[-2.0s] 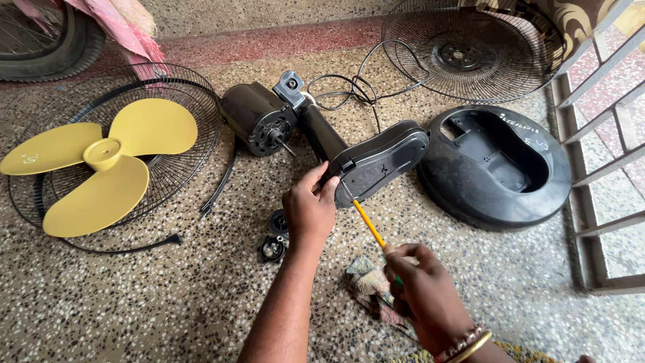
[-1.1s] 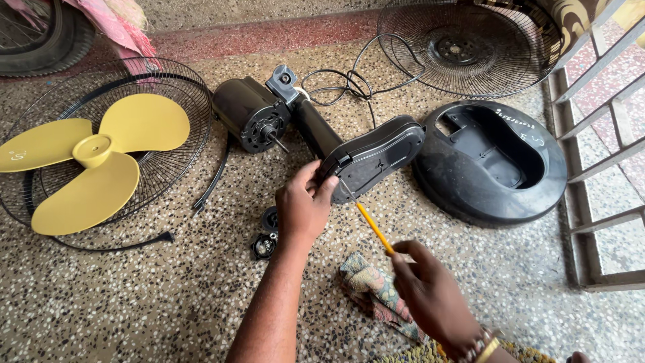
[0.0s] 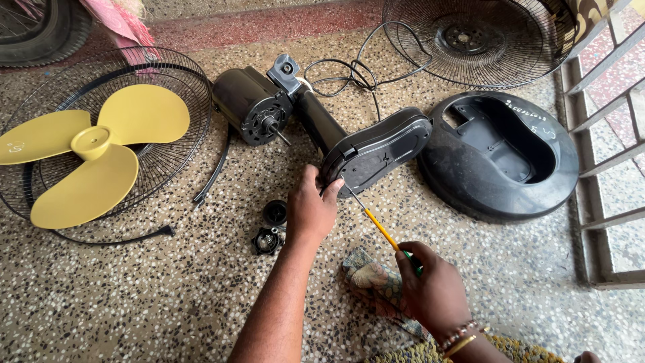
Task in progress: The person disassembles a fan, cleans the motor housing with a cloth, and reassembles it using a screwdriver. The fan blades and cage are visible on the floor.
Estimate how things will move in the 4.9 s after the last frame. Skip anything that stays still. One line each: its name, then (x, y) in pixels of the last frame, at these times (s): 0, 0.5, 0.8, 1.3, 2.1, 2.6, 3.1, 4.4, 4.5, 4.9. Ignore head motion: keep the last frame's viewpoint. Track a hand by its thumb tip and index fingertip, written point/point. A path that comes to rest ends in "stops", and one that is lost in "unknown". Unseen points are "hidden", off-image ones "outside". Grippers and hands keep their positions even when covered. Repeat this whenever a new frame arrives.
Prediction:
yellow screwdriver with green handle: (386, 235) (385, 237) (384, 241) (383, 238) (495, 163) (466, 173) (458, 173) (455, 170) (454, 174) (451, 174)
left hand: (340, 182)/(325, 181) (341, 183)/(325, 182) (341, 183)/(324, 182) (338, 183)/(323, 181) (418, 102)/(401, 91) (419, 122)/(410, 108) stops
right hand: (399, 256)/(401, 253) (394, 256)/(396, 253) (393, 259)/(393, 258) (396, 248)/(381, 260) (514, 183)/(506, 189) (485, 189)/(484, 191) (473, 192)/(473, 192) (474, 184)/(465, 191) (465, 201)/(465, 200) (475, 186)/(456, 201)

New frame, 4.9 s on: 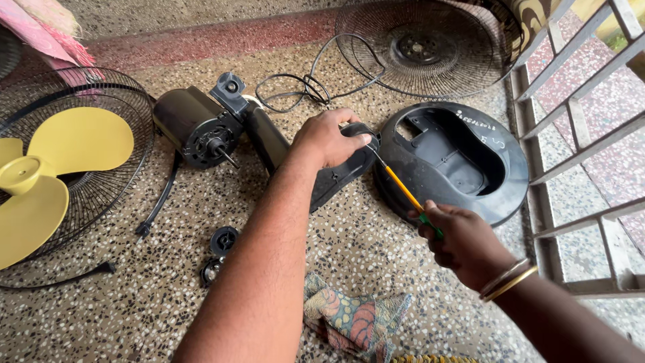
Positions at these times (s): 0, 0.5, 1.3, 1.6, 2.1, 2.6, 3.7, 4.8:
yellow screwdriver with green handle: (405, 192) (417, 184) (413, 186) (414, 186) (417, 182) (416, 183) stops
right hand: (428, 203)/(411, 218) (433, 208)/(441, 218) (426, 208)/(430, 215) (429, 207)/(433, 214) (432, 202)/(438, 202) (429, 202)/(436, 203) (428, 204)/(428, 211) (431, 203)/(429, 213)

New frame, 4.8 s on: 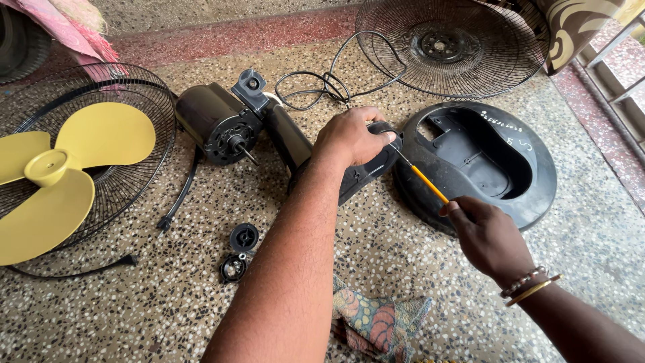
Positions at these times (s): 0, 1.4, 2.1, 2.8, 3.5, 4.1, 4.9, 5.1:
yellow screwdriver with green handle: (432, 188) (433, 188) (440, 186) (459, 164) (418, 159) (190, 279) (187, 297) (187, 297)
patterned cleaning cloth: (377, 320) (377, 320) (377, 320) (377, 320) (377, 320) (344, 308) (400, 172) (365, 134)
left hand: (391, 138)/(382, 127) (394, 139)/(381, 129) (372, 146)/(362, 129) (311, 190)/(291, 163) (281, 203)/(272, 195) (192, 240)/(195, 239) (278, 213)/(264, 202) (300, 203)/(283, 184)
right hand: (451, 206)/(448, 216) (442, 205)/(449, 212) (450, 205)/(456, 208) (465, 185)/(480, 192) (426, 192)/(427, 184) (352, 341)/(328, 299) (418, 159)/(424, 149) (369, 137)/(369, 130)

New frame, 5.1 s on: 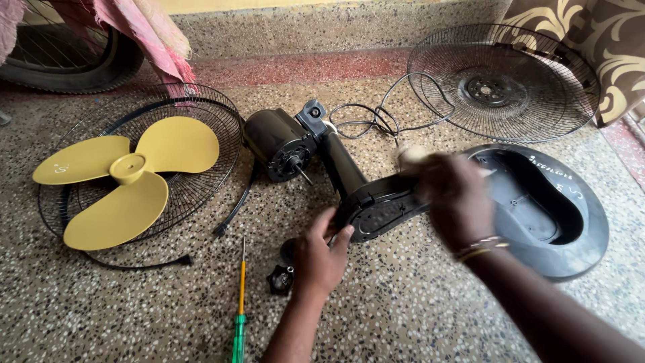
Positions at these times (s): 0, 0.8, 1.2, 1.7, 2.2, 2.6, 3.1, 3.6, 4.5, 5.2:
patterned cleaning cloth: (423, 166) (384, 191) (441, 175) (376, 193) (471, 177) (403, 201) (407, 205) (467, 196) (421, 191) (389, 230)
left hand: (351, 224)/(335, 204) (339, 229)/(336, 214) (343, 226)/(331, 211) (341, 228)/(336, 214) (343, 227)/(336, 216) (350, 225)/(341, 213) (350, 227)/(341, 215) (351, 224)/(341, 210) (331, 218)/(339, 212) (379, 227)/(363, 219)
right hand: (427, 169)/(427, 164) (369, 214)/(361, 194) (450, 184)/(456, 177) (360, 215)/(351, 200) (467, 186)/(483, 182) (395, 220)/(409, 206) (399, 222)/(417, 205) (455, 214)/(472, 197) (422, 205)/(434, 193) (386, 254)/(391, 230)

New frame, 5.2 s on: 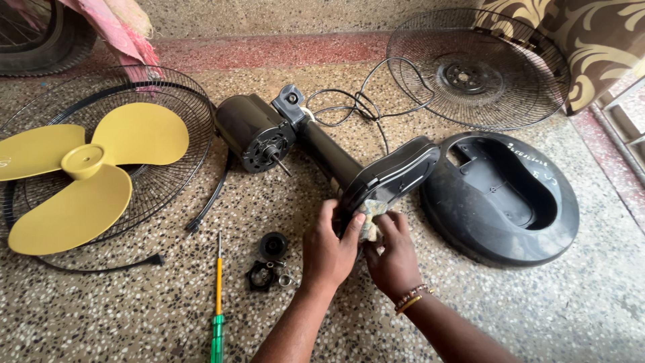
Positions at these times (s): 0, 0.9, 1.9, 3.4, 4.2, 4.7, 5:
patterned cleaning cloth: (371, 219) (381, 209) (507, 203) (478, 207) (479, 212) hidden hidden
black fan body with motor and stand: (329, 153) (320, 146) (328, 156) (321, 153) (315, 164) (323, 172) (320, 172)
left hand: (362, 216)/(345, 208) (328, 193)/(316, 171) (320, 219)/(305, 198) (340, 182)/(334, 179) (323, 130)/(311, 142) (328, 136)/(312, 151) (330, 141)/(306, 151)
right hand: (368, 243)/(373, 218) (352, 216)/(367, 200) (552, 194)/(526, 200) (498, 194)/(500, 188) (487, 186)/(501, 186) (328, 120)/(329, 95) (292, 131)/(264, 107)

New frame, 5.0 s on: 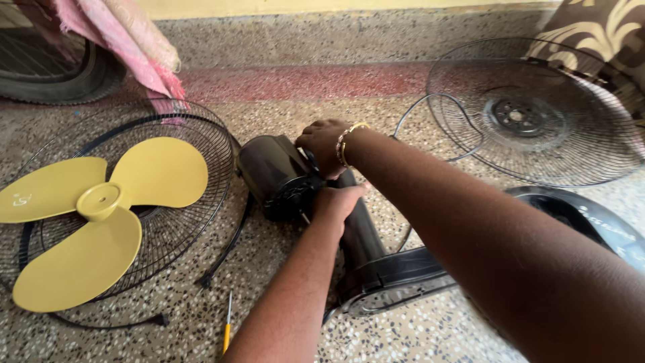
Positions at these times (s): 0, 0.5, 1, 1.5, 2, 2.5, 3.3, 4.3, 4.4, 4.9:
black fan body with motor and stand: (355, 224) (370, 238) (374, 223) (473, 211) (481, 272) (579, 358) outside outside outside outside
left hand: (368, 188)/(339, 193) (383, 209)/(348, 200) (405, 207)/(357, 169) (469, 261)/(460, 188) (517, 297)/(477, 184) unknown
right hand: (327, 177)/(299, 148) (335, 194)/(316, 156) (368, 174)/(358, 106) (546, 118)/(593, 75) (563, 188)/(608, 167) (556, 255)/(625, 219) (573, 341)/outside (529, 340)/(530, 300) (537, 340)/(529, 294) outside/(534, 227)

